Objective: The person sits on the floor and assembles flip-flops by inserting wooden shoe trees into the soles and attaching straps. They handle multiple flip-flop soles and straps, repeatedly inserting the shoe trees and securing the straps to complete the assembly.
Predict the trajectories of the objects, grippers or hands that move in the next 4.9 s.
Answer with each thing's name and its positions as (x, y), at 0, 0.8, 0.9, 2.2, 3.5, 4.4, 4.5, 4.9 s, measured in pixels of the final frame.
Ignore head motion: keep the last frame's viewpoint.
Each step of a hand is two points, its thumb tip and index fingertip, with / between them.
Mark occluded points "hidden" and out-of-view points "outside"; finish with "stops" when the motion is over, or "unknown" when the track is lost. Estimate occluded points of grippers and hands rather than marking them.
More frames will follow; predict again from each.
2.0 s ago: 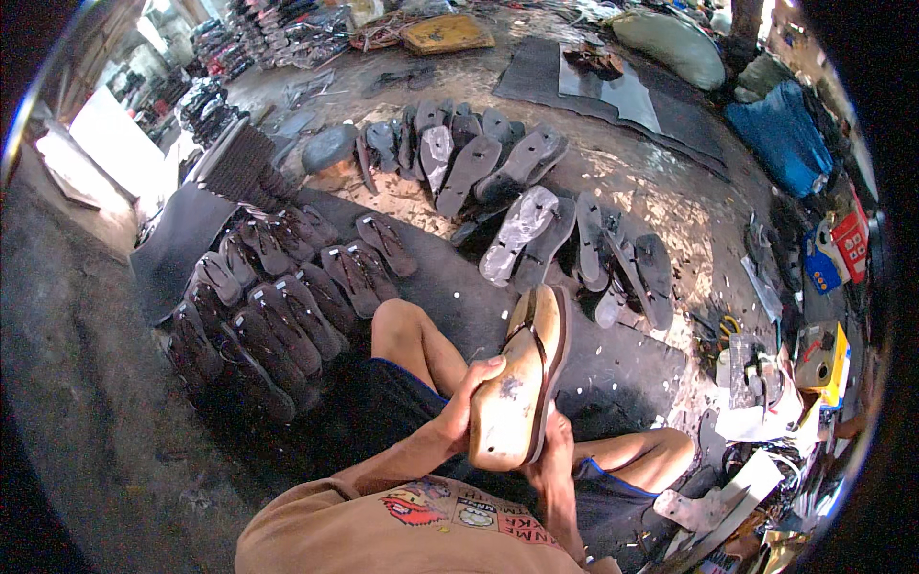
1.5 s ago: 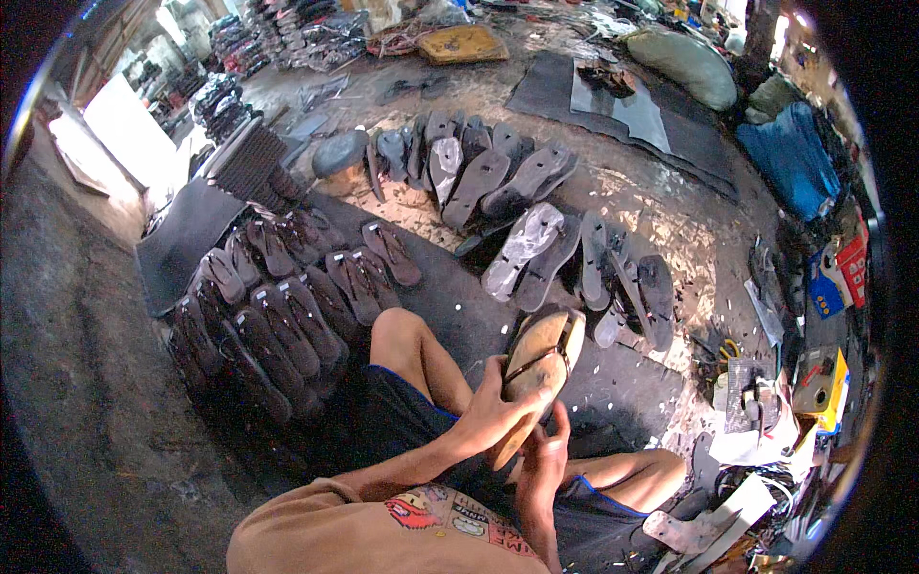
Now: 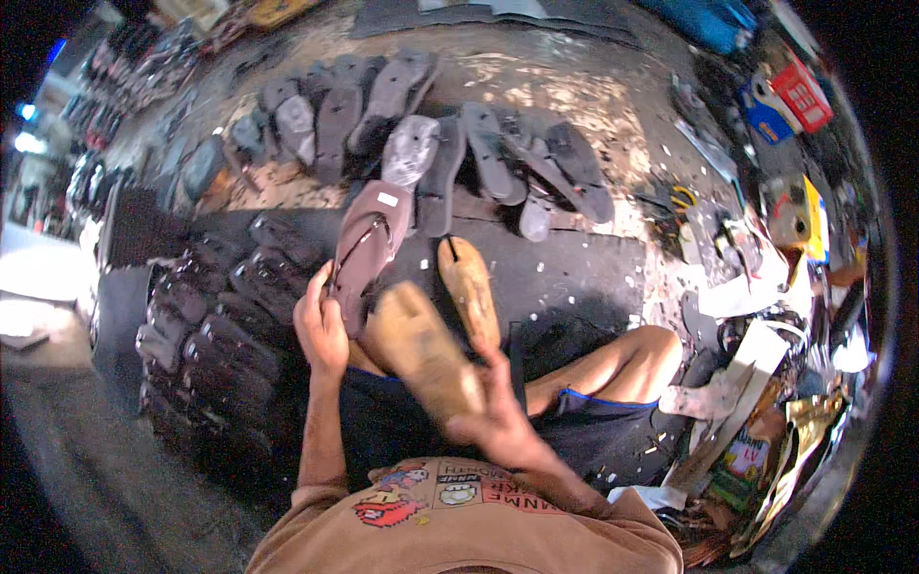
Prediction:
wooden shoe last: (424, 354) (511, 276) (511, 276) (511, 276) (511, 264) (424, 330) (415, 326) (433, 304)
brown flip-flop: (368, 251) (272, 251) stops
brown flip-flop: (544, 174) (547, 173) (560, 171) (493, 371) (365, 290) (363, 257) (365, 247) (394, 317)
left hand: (337, 293)/(339, 267) (314, 287)/(311, 277) (291, 268)/(289, 263) (454, 369)/(459, 348) (324, 251)/(341, 209) (364, 232)/(346, 196) (365, 227)/(349, 188) (388, 244)/(382, 206)
right hand: (456, 411)/(480, 335) (576, 227)/(588, 195) (595, 209)/(607, 189) (493, 372)/(501, 310) (519, 305)/(538, 267) (447, 392)/(461, 338) (439, 392)/(456, 338) (449, 354)/(461, 300)

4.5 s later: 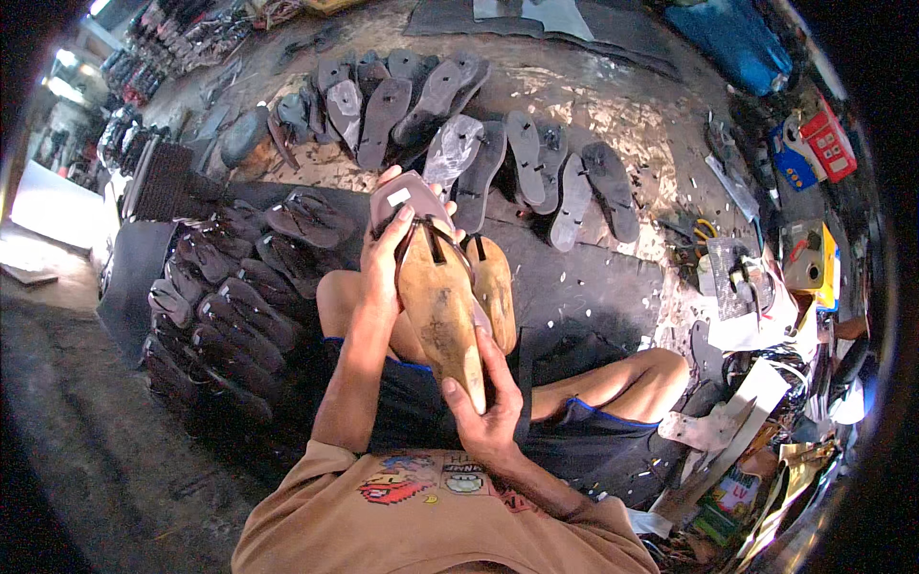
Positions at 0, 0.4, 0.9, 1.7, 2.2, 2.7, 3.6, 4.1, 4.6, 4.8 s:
wooden shoe last: (442, 313) (462, 295) (447, 328) (495, 308) (517, 352) (534, 284) (537, 270) stops
brown flip-flop: (408, 230) (427, 298) (477, 313) (480, 291) (478, 339) (521, 266) (484, 305) (279, 240) (286, 237) (286, 237)
brown flip-flop: (610, 191) (610, 191) (610, 191) (610, 191) (610, 191) (610, 191) (610, 191) (625, 188) (465, 273) (502, 332)
left hand: (410, 211)/(398, 174) (428, 231)/(426, 196) (416, 305)/(457, 302) (493, 317)/(481, 303) (462, 366)/(462, 373) (481, 317)/(494, 314) (458, 358)/(447, 313) (293, 255)/(292, 254) (440, 274)/(435, 248) (481, 343)/(478, 314)
right hand: (454, 381)/(480, 330) (470, 345)/(489, 295) (518, 337)/(501, 338) (476, 390)/(525, 333) (521, 410)/(488, 371) (485, 364)/(576, 292) (516, 294)/(533, 247) (632, 217)/(651, 214) (501, 367)/(493, 342) (546, 341)/(563, 303)

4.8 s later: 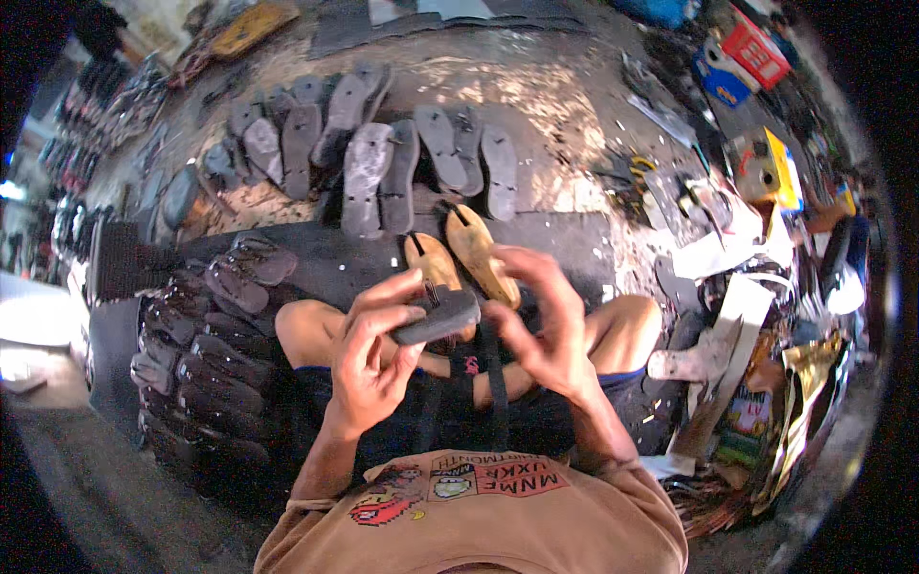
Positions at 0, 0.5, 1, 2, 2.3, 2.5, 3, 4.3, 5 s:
wooden shoe last: (478, 254) (478, 254) (478, 254) (403, 319) (408, 300) (403, 292) (411, 341) (438, 286) (468, 260)
brown flip-flop: (437, 317) (444, 332) (336, 294) (338, 268) (370, 310) (372, 289) (440, 315) (409, 270) (374, 278)
left hand: (421, 333)/(409, 306) (433, 357)/(447, 339) (307, 267)/(321, 227) (338, 244)/(328, 209) (363, 254)/(356, 216) (366, 278)/(367, 257) (371, 328)/(420, 321) (433, 352)/(441, 310) (376, 326)/(351, 303)
right hand: (489, 315)/(495, 274) (466, 351)/(451, 311) (448, 306)/(470, 271) (439, 369)/(443, 319) (437, 349)/(444, 306) (423, 359)/(433, 311) (456, 349)/(434, 372) (425, 385)/(478, 278) (476, 296)/(497, 247)

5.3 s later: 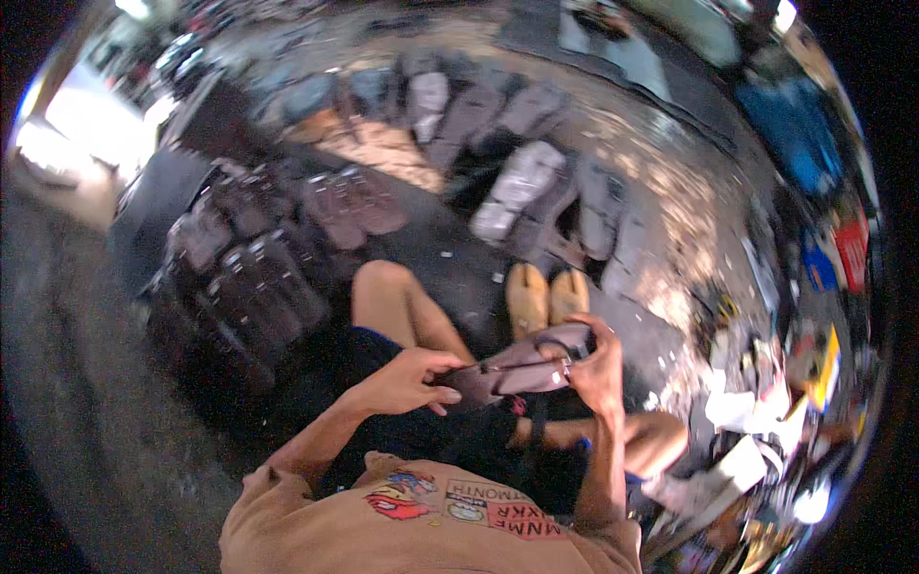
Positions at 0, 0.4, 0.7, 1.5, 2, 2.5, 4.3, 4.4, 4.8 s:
brown flip-flop: (514, 366) (292, 221) (308, 226) stops
brown flip-flop: (626, 250) (630, 234) (568, 281) (566, 353) (552, 354) (550, 344) (586, 315) (587, 318) (560, 305)
left hand: (459, 386)/(467, 363) (316, 252)/(311, 247) (410, 288)/(400, 251) (550, 358)/(551, 347) (530, 377)/(564, 380) (531, 382)/(553, 385) (502, 343)/(500, 336) (491, 332)/(490, 327) (536, 354)/(522, 333)
right hand: (553, 349)/(578, 306) (616, 277)/(636, 276) (599, 343)/(593, 331) (542, 384)/(577, 356) (568, 362)/(571, 349) (571, 350)/(556, 350) (549, 375)/(564, 370) (555, 378)/(567, 373) (545, 366)/(543, 360)

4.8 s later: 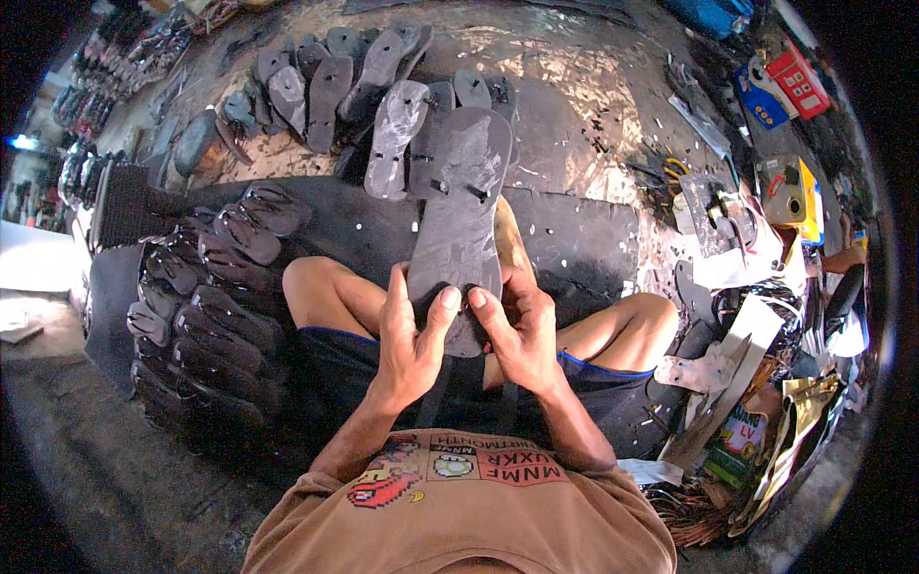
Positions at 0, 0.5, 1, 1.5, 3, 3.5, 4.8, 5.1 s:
wooden shoe last: (511, 247) (511, 247) (510, 254) (425, 291) (414, 276) (441, 325) (481, 318) (483, 249)
brown flip-flop: (459, 230) (358, 273) (350, 245) (346, 216) (415, 234) (478, 298) (428, 303) (456, 214)
left hand: (452, 289)/(437, 272) (362, 286)/(362, 260) (285, 194)/(287, 171) (345, 191)/(335, 152) (393, 278)/(427, 272) (382, 314)/(450, 314) (421, 341)/(427, 340) (433, 294)/(458, 290)
right hand: (473, 296)/(473, 291) (469, 257)/(458, 268) (521, 278)/(529, 242) (465, 359)/(471, 300) (422, 366)/(430, 309) (489, 332)/(484, 358) (521, 371)/(456, 339) (448, 348)/(531, 241)

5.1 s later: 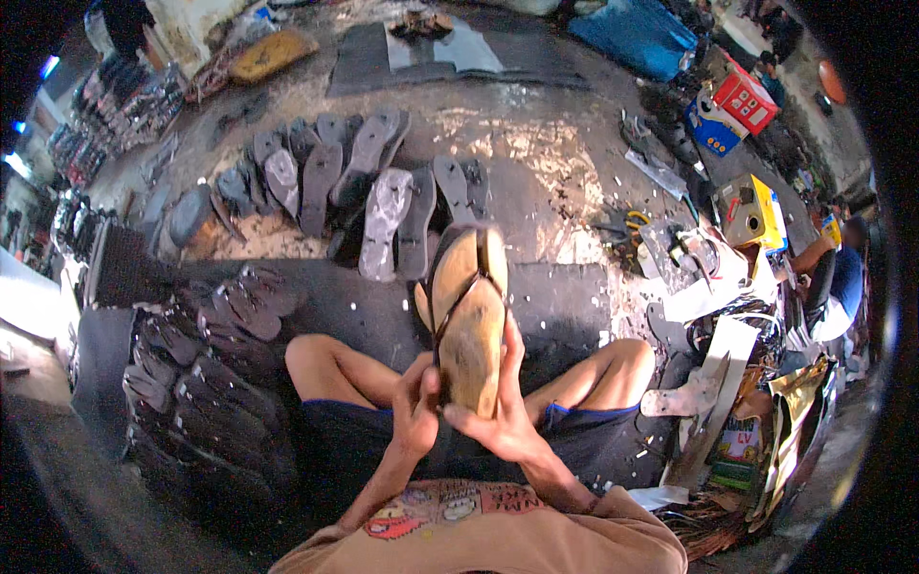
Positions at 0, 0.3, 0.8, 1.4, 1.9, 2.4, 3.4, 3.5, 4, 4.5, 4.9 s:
wooden shoe last: (471, 323) (455, 319) (516, 284) stops
wooden shoe last: (424, 304) (424, 304) (424, 304) (424, 304) (424, 304) (424, 304) (424, 304) (442, 321) (412, 349) (398, 352) (384, 381)
brown flip-flop: (448, 294) (431, 299) (413, 327) (219, 354) (224, 341) (224, 341) hidden hidden hidden hidden hidden
brown flip-flop: (452, 189) (452, 189) (452, 189) (464, 195) (418, 320) (487, 371) (356, 325) (355, 325) (305, 332) (287, 327) (265, 312)
left hand: (433, 364)/(452, 360) (427, 356)/(435, 333) (410, 379)/(384, 348) (247, 370)/(236, 370) (395, 350)/(358, 316) (480, 388)/(478, 370) (313, 297)/(323, 261) (300, 300)/(291, 259) (242, 315)/(230, 296) (220, 320)/(208, 296) (226, 321)/(188, 294)
right hand: (451, 409)/(513, 311) (443, 386)/(492, 314) (475, 331)/(511, 261) (469, 232)/(474, 204) (482, 347)/(475, 325) (507, 377)/(503, 350) (472, 347)/(490, 307) (453, 361)/(466, 324) (421, 391)/(442, 337) (485, 392)/(470, 342) (477, 392)/(451, 371)

